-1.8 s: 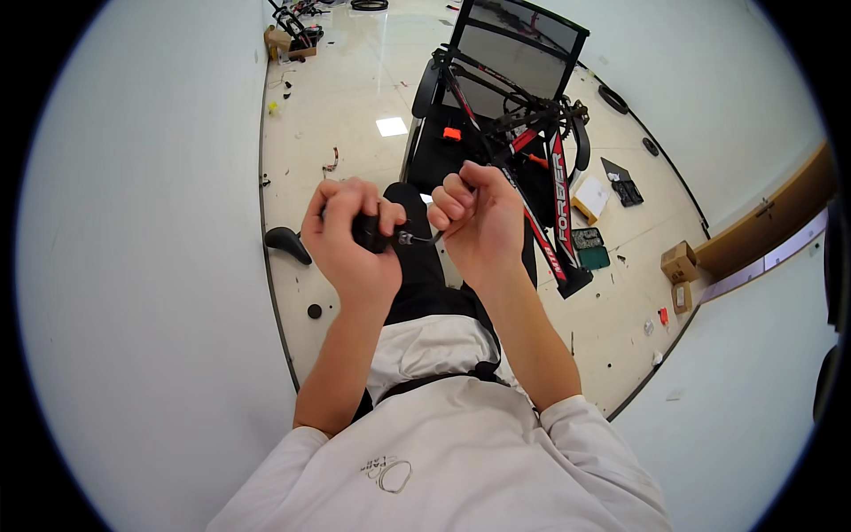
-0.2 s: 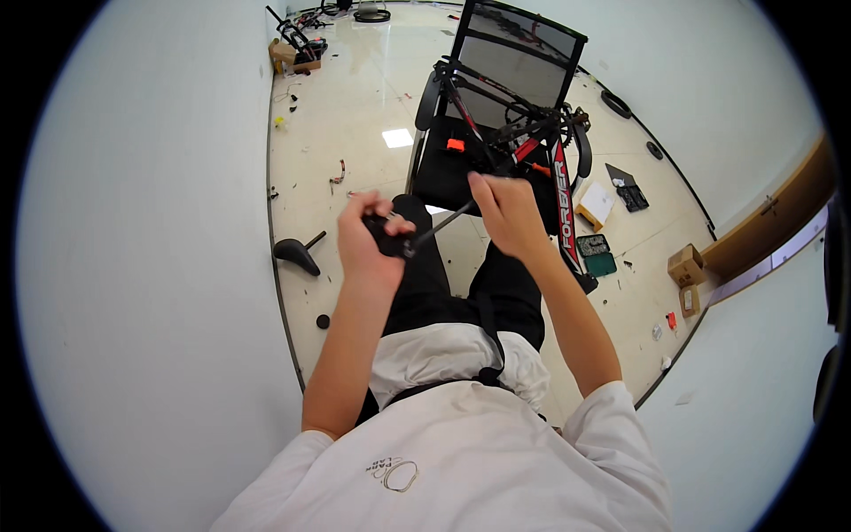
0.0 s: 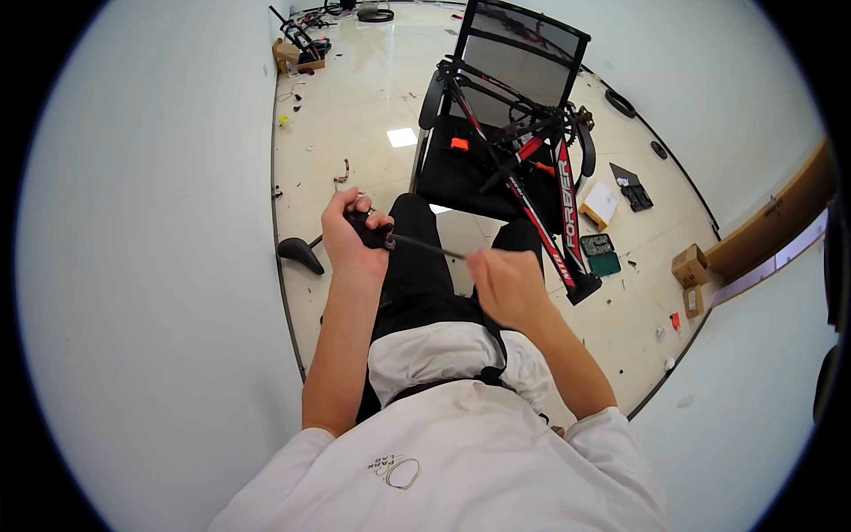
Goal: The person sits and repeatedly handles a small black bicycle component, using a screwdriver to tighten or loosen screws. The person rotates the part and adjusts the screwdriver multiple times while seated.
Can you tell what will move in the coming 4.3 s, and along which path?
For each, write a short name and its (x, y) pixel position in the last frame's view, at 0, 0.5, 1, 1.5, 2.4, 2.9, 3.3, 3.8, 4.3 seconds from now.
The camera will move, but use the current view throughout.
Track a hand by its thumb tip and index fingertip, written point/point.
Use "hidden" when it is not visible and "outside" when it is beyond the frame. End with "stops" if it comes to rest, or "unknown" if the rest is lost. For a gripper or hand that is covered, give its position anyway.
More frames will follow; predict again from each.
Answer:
black bicycle brake caliper: (370, 231) (425, 256) (414, 238) (416, 233) (421, 224) (404, 236) (418, 244) (418, 232) (426, 251)
L-shaped hex key: (436, 249) (448, 275) (406, 269) hidden hidden (424, 217) (441, 239) (448, 230) (471, 243)
left hand: (355, 189)/(350, 206) (434, 212)/(422, 230) (428, 201)/(419, 214) (418, 173)/(422, 178) (416, 193)/(423, 203) (416, 193)/(414, 211) (437, 192)/(430, 215) (433, 185)/(425, 201) (439, 212)/(440, 229)
right hand: (463, 263)/(483, 275) (433, 346)/(456, 338) (368, 337)/(382, 330) (366, 181)/(364, 165) (425, 172)/(420, 171) (434, 221)/(445, 196) (450, 249)/(465, 214) (452, 230)/(476, 208) (439, 281)/(465, 256)

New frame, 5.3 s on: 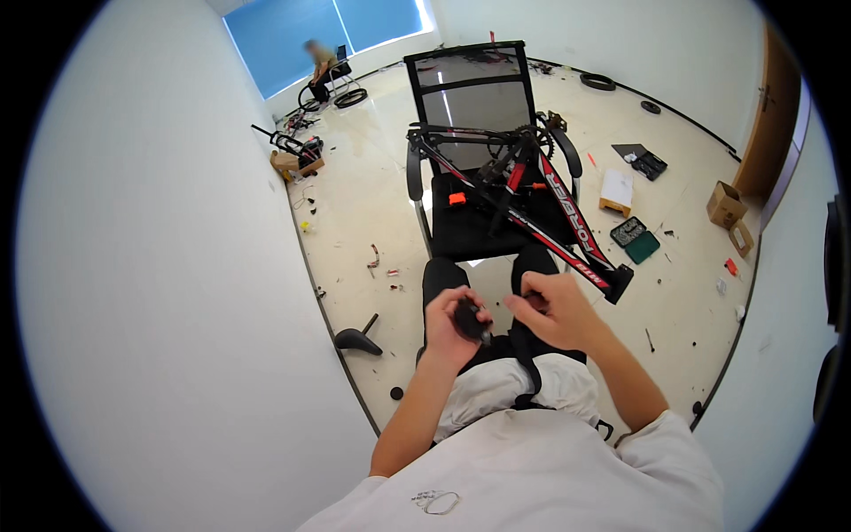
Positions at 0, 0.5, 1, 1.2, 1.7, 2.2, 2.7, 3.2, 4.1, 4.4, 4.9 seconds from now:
black bicycle brake caliper: (468, 321) (472, 297) (506, 298) (507, 298) (511, 303) (490, 295) (493, 283) (498, 292) (484, 321) (455, 306) (504, 336)
L-shaped hex key: (511, 305) (517, 309) (556, 286) (556, 288) (561, 286) (547, 289) (532, 293) (525, 301) (500, 320) (492, 326) (518, 304)
left hand: (462, 289)/(470, 297) (451, 276)/(466, 269) (508, 309)/(509, 284) (507, 310)/(508, 284) (511, 318)/(515, 292) (480, 305)/(503, 283) (505, 307)/(499, 280) (516, 319)/(502, 291) (481, 289)/(496, 303) (453, 276)/(467, 302) (513, 309)/(513, 336)
right hand: (508, 305)/(534, 306) (499, 319)/(505, 308) (537, 295)/(536, 289) (533, 295)/(533, 288) (536, 296)/(534, 290) (554, 277)/(530, 291) (534, 298)/(529, 306) (524, 311)/(528, 314) (491, 339)/(508, 337) (517, 334)/(530, 340) (500, 272)/(505, 273)

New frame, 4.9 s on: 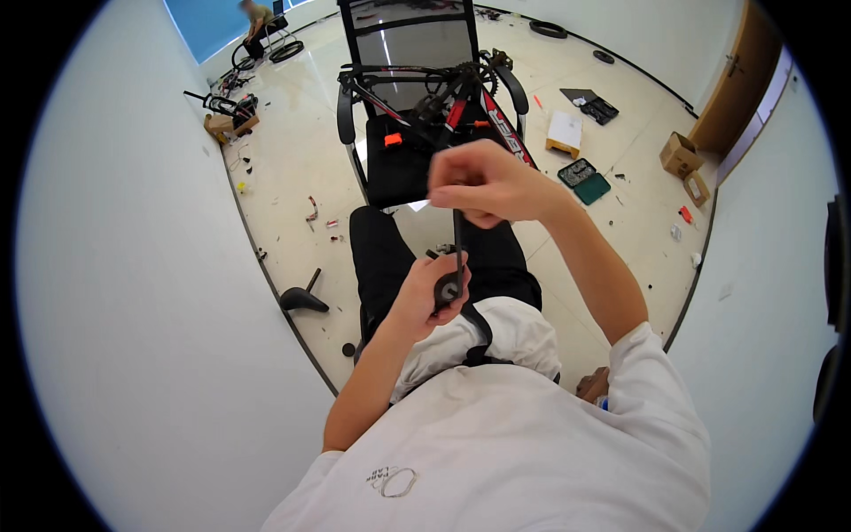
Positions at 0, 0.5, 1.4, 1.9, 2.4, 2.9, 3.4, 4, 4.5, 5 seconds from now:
black bicycle brake caliper: (447, 283) (370, 251) (366, 250) (409, 261) (389, 254) (387, 258) (390, 264) (408, 267) (407, 269) (387, 263)
L-shaped hex key: (459, 246) (399, 291) (416, 247) (412, 225) (416, 266) (437, 254) (444, 252) (416, 310) (448, 242) (403, 227)
left hand: (453, 253)/(457, 282) (364, 216)/(381, 244) (354, 216)/(373, 240) (396, 229)/(407, 250) (383, 221)/(393, 249) (380, 220)/(397, 244) (389, 224)/(392, 259) (419, 235)/(415, 261) (422, 234)/(416, 262) (388, 230)/(393, 252)
right hand: (434, 210)/(441, 212) (452, 343)/(447, 337) (450, 261)/(460, 260) (374, 232)/(358, 181) (411, 279)/(428, 287) (434, 267)/(458, 260) (458, 204)/(467, 224) (383, 400)/(400, 376) (440, 251)/(424, 231) (400, 219)/(374, 209)

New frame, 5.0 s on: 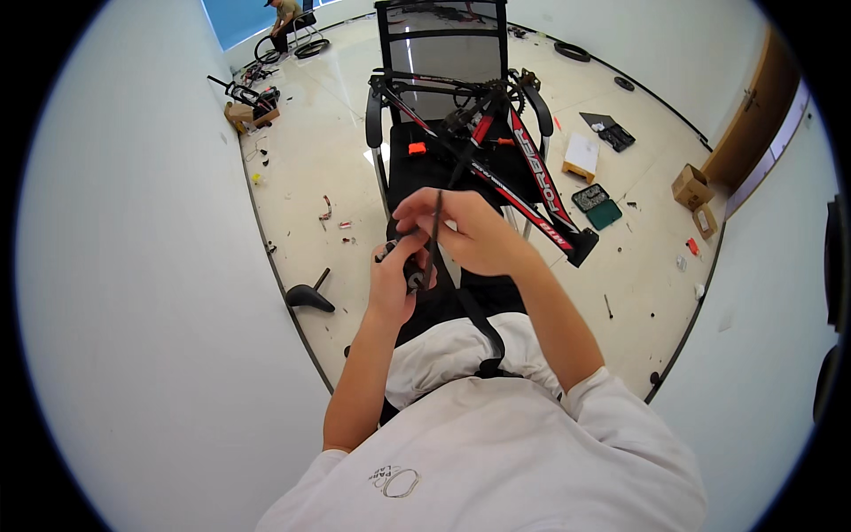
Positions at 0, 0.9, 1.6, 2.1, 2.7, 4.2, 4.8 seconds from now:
black bicycle brake caliper: (412, 269) (457, 272) (453, 263) (440, 255) (402, 238) (387, 237) (415, 252)
L-shaped hex key: (435, 235) (466, 291) (492, 257) (485, 232) (450, 270) (437, 265) (435, 261)
left hand: (416, 237)/(420, 258) (479, 258)/(466, 284) (455, 274)/(469, 262) (424, 262)/(457, 235) (412, 242)/(409, 214) (400, 232)/(402, 228) (423, 231)/(422, 243)
right hand: (433, 227)/(408, 214) (414, 354)/(435, 350) (509, 178)/(509, 194) (488, 224)/(490, 195) (456, 290)/(455, 313) (446, 280)/(460, 300) (442, 262)/(440, 286)

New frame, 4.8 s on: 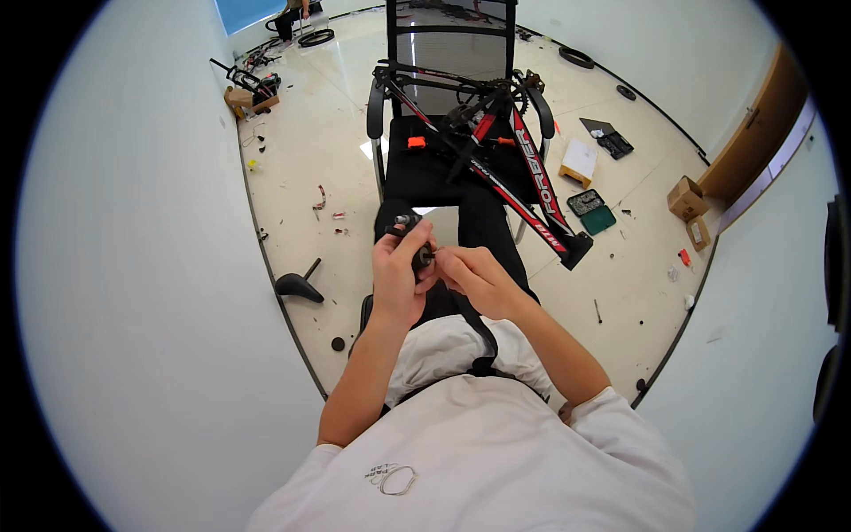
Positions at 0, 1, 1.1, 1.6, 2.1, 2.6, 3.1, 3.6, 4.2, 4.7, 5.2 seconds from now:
black bicycle brake caliper: (415, 245) (423, 243) (417, 239) (447, 255) (404, 241) (416, 247) (460, 267) (440, 259) (436, 249) (418, 247) (428, 238)
L-shaped hex key: (435, 255) (443, 303) (434, 308) (438, 285) (442, 266) (465, 266) (505, 266) (459, 311) (460, 278) (460, 255) (461, 246)
left hand: (425, 225)/(423, 236) (450, 241)/(440, 246) (443, 235)/(436, 241) (477, 260)/(470, 259) (421, 223)/(419, 241) (447, 242)/(440, 237) (484, 264)/(475, 272) (456, 241)/(452, 262) (454, 249)/(454, 255) (435, 238)/(434, 239) (451, 240)/(449, 250)
right hand: (442, 257)/(438, 281) (442, 352)/(434, 335) (427, 378)/(417, 353) (515, 246)/(492, 191) (443, 276)/(451, 283) (486, 238)/(458, 242) (536, 180)/(537, 191) (416, 397)/(421, 384) (457, 305)/(432, 278) (462, 288)/(449, 272) (456, 291)/(443, 280)

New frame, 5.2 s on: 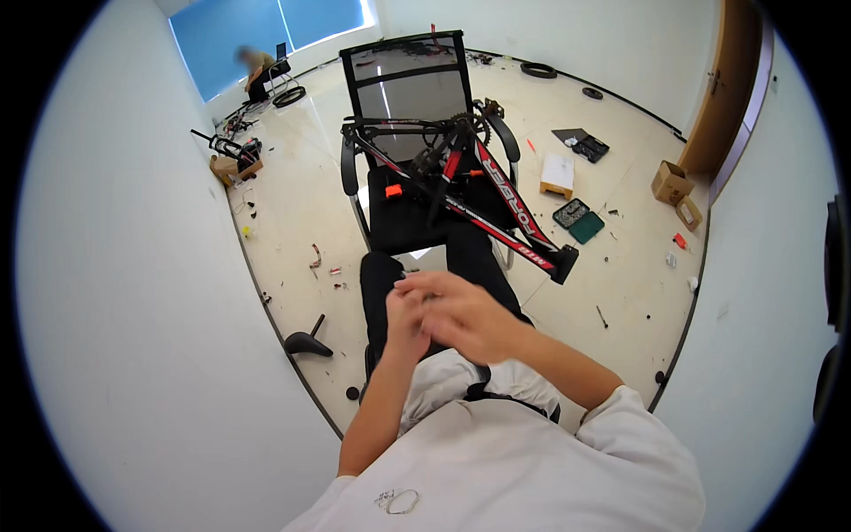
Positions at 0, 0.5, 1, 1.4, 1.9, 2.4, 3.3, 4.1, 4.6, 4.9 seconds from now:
black bicycle brake caliper: (406, 283) (395, 285) (412, 285) (389, 288) (387, 291) (385, 294) (385, 291) (411, 299) (394, 295) hidden
L-shaped hex key: (436, 285) (436, 277) (430, 282) (425, 286) (424, 297) (422, 309) (425, 330) (429, 335) (431, 337) hidden
left hand: (427, 282)/(428, 291) (414, 277)/(406, 278) (426, 282)/(426, 289) (398, 275)/(401, 279) (420, 293)/(425, 296) (387, 272)/(389, 279) (394, 276)/(394, 281) (431, 294)/(423, 300) (408, 285)/(406, 291) (437, 299)/(433, 303)
right hand: (430, 329)/(419, 320) (451, 293)/(438, 277) (439, 337)/(419, 333) (435, 314)/(426, 290) (419, 349)/(414, 340) (450, 362)/(445, 350) (439, 343)/(438, 388) (426, 373)/(389, 339) (430, 380)/(416, 386) (421, 317)/(391, 253)

